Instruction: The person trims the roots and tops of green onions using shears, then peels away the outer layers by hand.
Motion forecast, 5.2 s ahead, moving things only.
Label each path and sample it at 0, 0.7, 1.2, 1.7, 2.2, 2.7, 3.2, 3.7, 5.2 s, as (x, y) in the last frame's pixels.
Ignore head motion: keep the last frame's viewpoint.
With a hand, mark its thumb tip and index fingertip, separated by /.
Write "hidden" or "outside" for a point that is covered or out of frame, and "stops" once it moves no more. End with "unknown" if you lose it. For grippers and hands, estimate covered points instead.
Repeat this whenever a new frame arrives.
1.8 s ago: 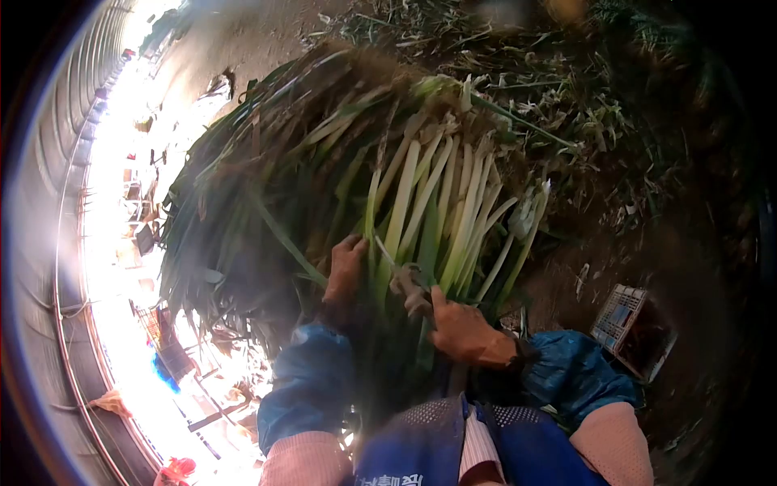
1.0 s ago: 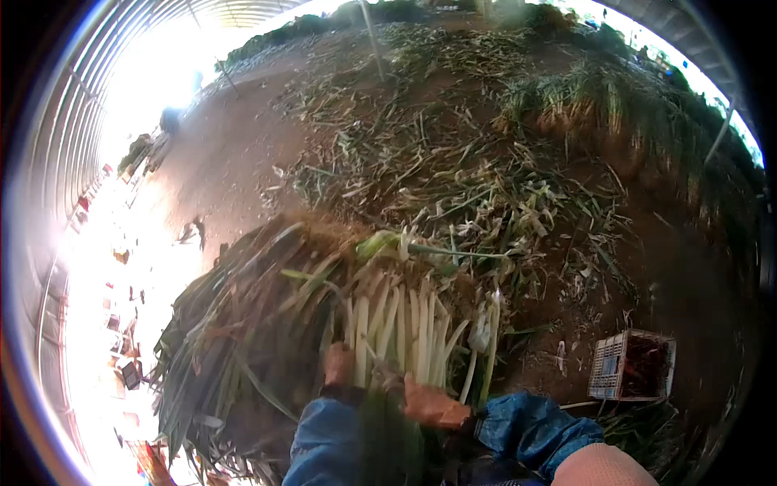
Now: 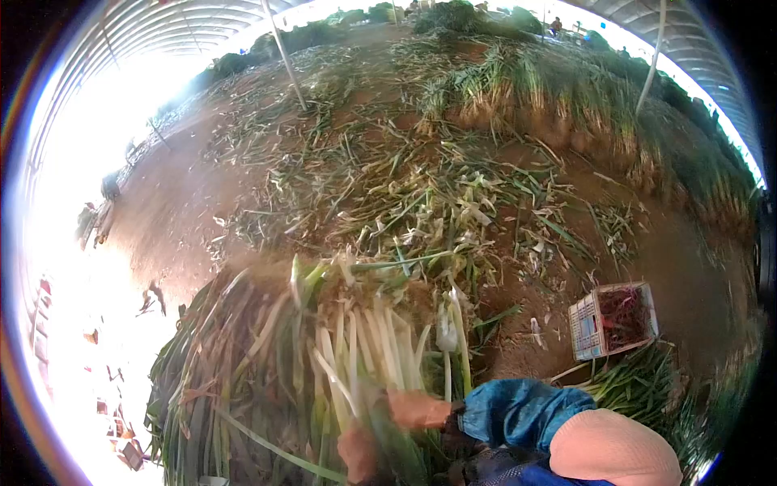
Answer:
metal air blow gun with thin nozzle: (374, 399) (353, 371) (363, 381) (354, 402) (337, 432) (344, 429) (355, 427) (353, 452) (315, 411)
slender green onion: (348, 411) (348, 400) (333, 415) stops
thick green onion: hidden hidden hidden hidden (253, 429) (267, 427) (283, 428) (286, 432) (311, 468)
left hand: (365, 429)/(354, 422) (359, 424)/(355, 416) (332, 408)/(328, 398) (243, 436)/(219, 426) (316, 440)/(291, 439) (307, 439)/(297, 439) (314, 430)/(304, 429) (323, 438)/(301, 439) outside/(341, 481)
right hand: (397, 414)/(397, 390) (377, 393)/(375, 365) (388, 399)/(384, 378) (377, 427)/(375, 400) (371, 449)/(360, 420) (380, 453)/(371, 423) (388, 450)/(379, 421) (390, 473)/(380, 442) (346, 428)/(334, 405)

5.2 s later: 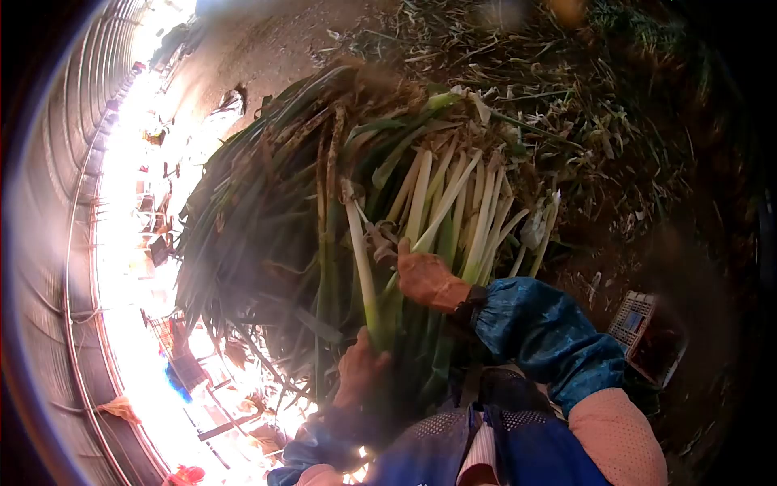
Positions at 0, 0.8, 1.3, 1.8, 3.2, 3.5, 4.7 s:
metal air blow gun with thin nozzle: (384, 241) (444, 252) (429, 261) (393, 312) (403, 260) (450, 259) (460, 202)
thick green onion: (374, 322) (436, 270) (446, 276) stops
thin green onion: (322, 241) (322, 241) (325, 236) (345, 257) (390, 326) (411, 267) (436, 227)
left hand: (385, 356)/(368, 331) (433, 309)/(421, 291) (327, 250)/(324, 250) (350, 273)/(350, 276) (393, 356)/(394, 344) (412, 292)/(406, 279) (423, 250)/(420, 243)
right hand: (408, 274)/(408, 242) (462, 288)/(474, 256) (441, 303)/(456, 263) (427, 351)/(428, 312) (425, 300)/(433, 267) (468, 297)/(479, 266) (474, 236)/(483, 206)

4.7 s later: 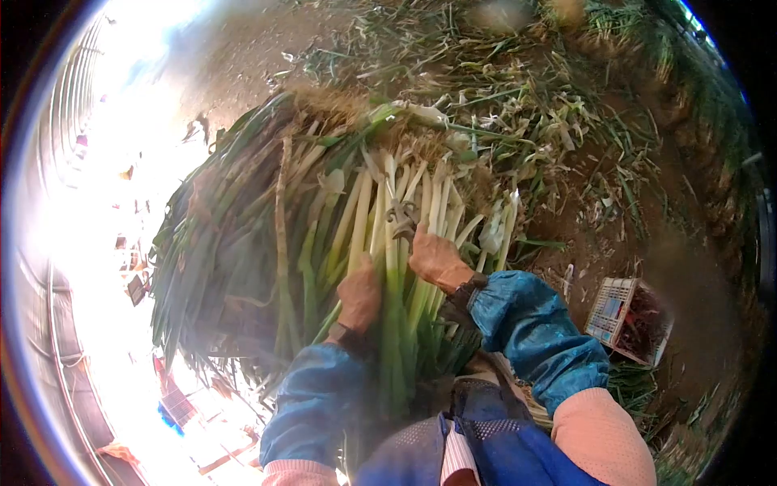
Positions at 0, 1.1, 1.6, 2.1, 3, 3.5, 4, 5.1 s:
metal air blow gun with thin nozzle: (402, 220) (343, 289) (363, 293) (354, 229) (373, 252) (325, 306) (365, 256) (339, 327)
thin green onion: (375, 249) (362, 281) stops
long green onion: (283, 270) (301, 270) (320, 284) (329, 293) (316, 271) stops
stout green onion: hidden hidden hidden hidden hidden (263, 274) (267, 285) (297, 276)
left hand: (370, 272)/(367, 265) (310, 285)/(299, 274) (333, 307)/(321, 292) (335, 317)/(327, 302) (260, 294)/(238, 281) (258, 300)/(252, 293) (314, 319)/(319, 313) (309, 294)/(295, 293)
right hand: (420, 252)/(427, 221) (373, 326)/(376, 287) (392, 328)/(396, 287) (371, 261)/(381, 229) (390, 292)/(402, 255) (354, 348)/(361, 303) (377, 292)/(389, 258) (372, 363)/(376, 326)

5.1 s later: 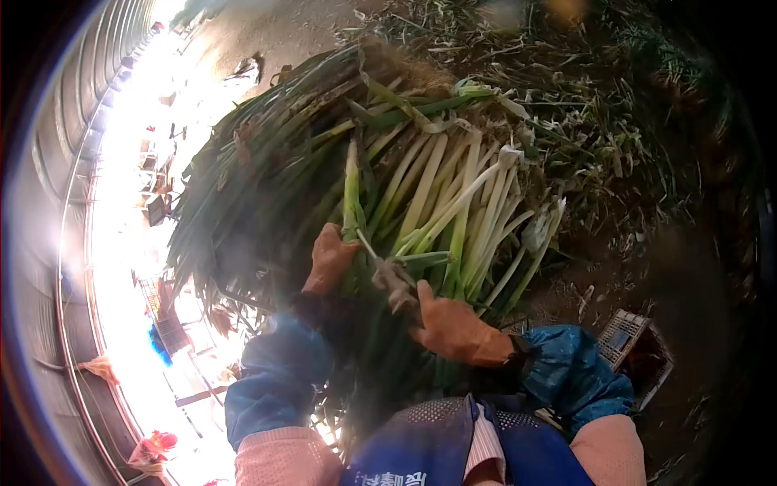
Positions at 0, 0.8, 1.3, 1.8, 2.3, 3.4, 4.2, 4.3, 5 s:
metal air blow gun with thin nozzle: (392, 281) (376, 249) (382, 248) (380, 243) (388, 273) (456, 228) (450, 227) (445, 231) (424, 279)
stout green onion: (352, 221) (350, 288) (354, 290) (357, 293) (333, 260) (410, 269) (444, 273) stops
green onion with bent leaf: hidden hidden hidden hidden hidden hidden (353, 184) (357, 184) (394, 210)
left hand: (361, 242)/(344, 237) (363, 313)/(352, 298) (368, 323)/(353, 312) (372, 325)/(357, 313) (351, 290)/(337, 280) (401, 310)/(394, 293) (352, 204)/(332, 190) (357, 201)/(339, 189) (367, 245)/(359, 231)
right hand: (418, 325)/(430, 288) (399, 288)/(407, 251) (400, 286)/(414, 251) (400, 286)/(415, 253) (404, 327)/(426, 282) (464, 261)/(480, 238) (456, 266)/(469, 248) (456, 273)/(467, 252) (451, 320)/(454, 299)

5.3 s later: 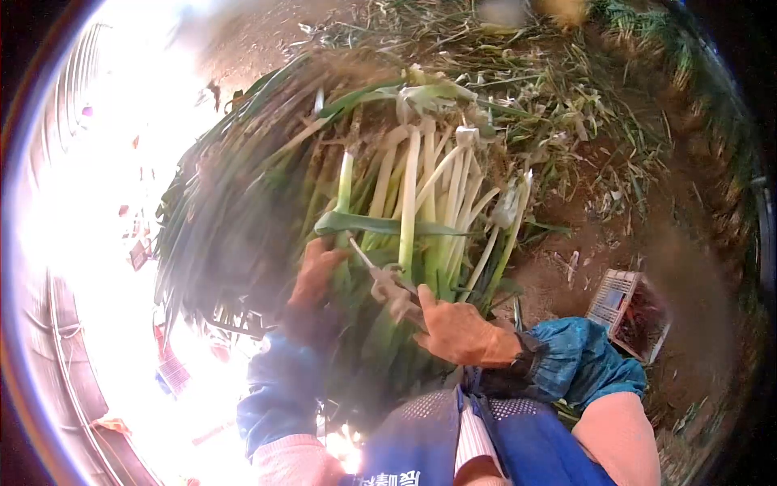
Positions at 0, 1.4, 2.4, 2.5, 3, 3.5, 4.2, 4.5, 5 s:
metal air blow gun with thin nozzle: (388, 289) (349, 210) (413, 213) (424, 190) (399, 235) (387, 258) (374, 280) (383, 259) (386, 252)
green onion with bent leaf: (340, 219) (336, 309) (364, 287) (371, 292) (386, 279) stops
green onion with ragged skin: hidden hidden hidden hidden hidden (326, 219) (333, 223) (333, 227) (333, 246)
left hand: (344, 248)/(340, 240) (351, 339)/(357, 318) (371, 327)/(371, 304) (378, 334)/(374, 310) (347, 262)/(347, 256) (324, 241)/(314, 234) (332, 243)/(321, 238) (331, 241)/(321, 243) (332, 267)/(324, 262)
right hand: (428, 329)/(430, 298) (373, 238)/(378, 220) (434, 249)/(435, 216) (436, 235)/(439, 200) (423, 274)/(430, 237) (413, 306)/(420, 262) (399, 326)/(408, 290) (407, 305)/(416, 269) (407, 294)/(419, 253)

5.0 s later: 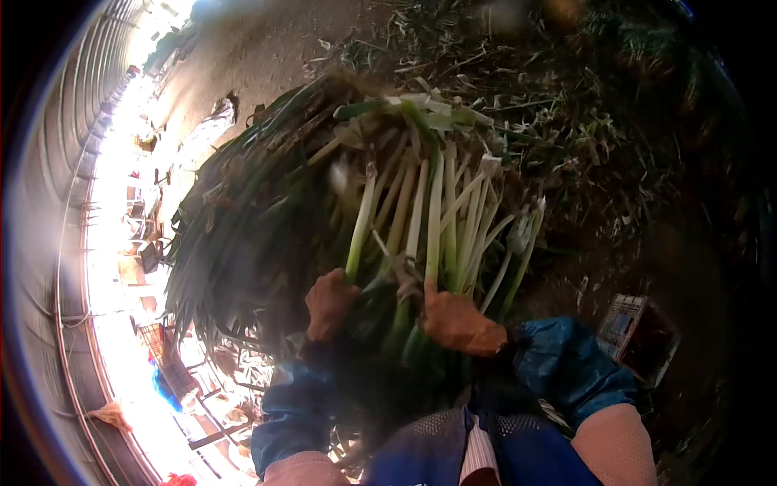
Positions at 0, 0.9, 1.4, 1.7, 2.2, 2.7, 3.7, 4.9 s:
metal air blow gun with thin nozzle: (404, 276) (412, 228) (424, 233) (427, 206) (429, 195) (483, 275) (553, 458) outside
green onion with ragged skin: (352, 267) (373, 278) (387, 285) (396, 287) (400, 288) (398, 261) hidden hidden
left hand: (351, 287)/(343, 282) (372, 305)/(364, 297) (390, 312)/(381, 305) (393, 313)/(386, 311) (401, 321)/(391, 315) (415, 298)/(398, 293) (461, 264)/(436, 251) (524, 279)/(514, 253)
right hand: (423, 317)/(436, 278) (433, 257)/(439, 233) (441, 264)/(448, 249) (440, 248)/(452, 217) (436, 231)/(441, 223) (468, 300)/(489, 261) (542, 454)/(549, 445) (465, 475)/(462, 480)

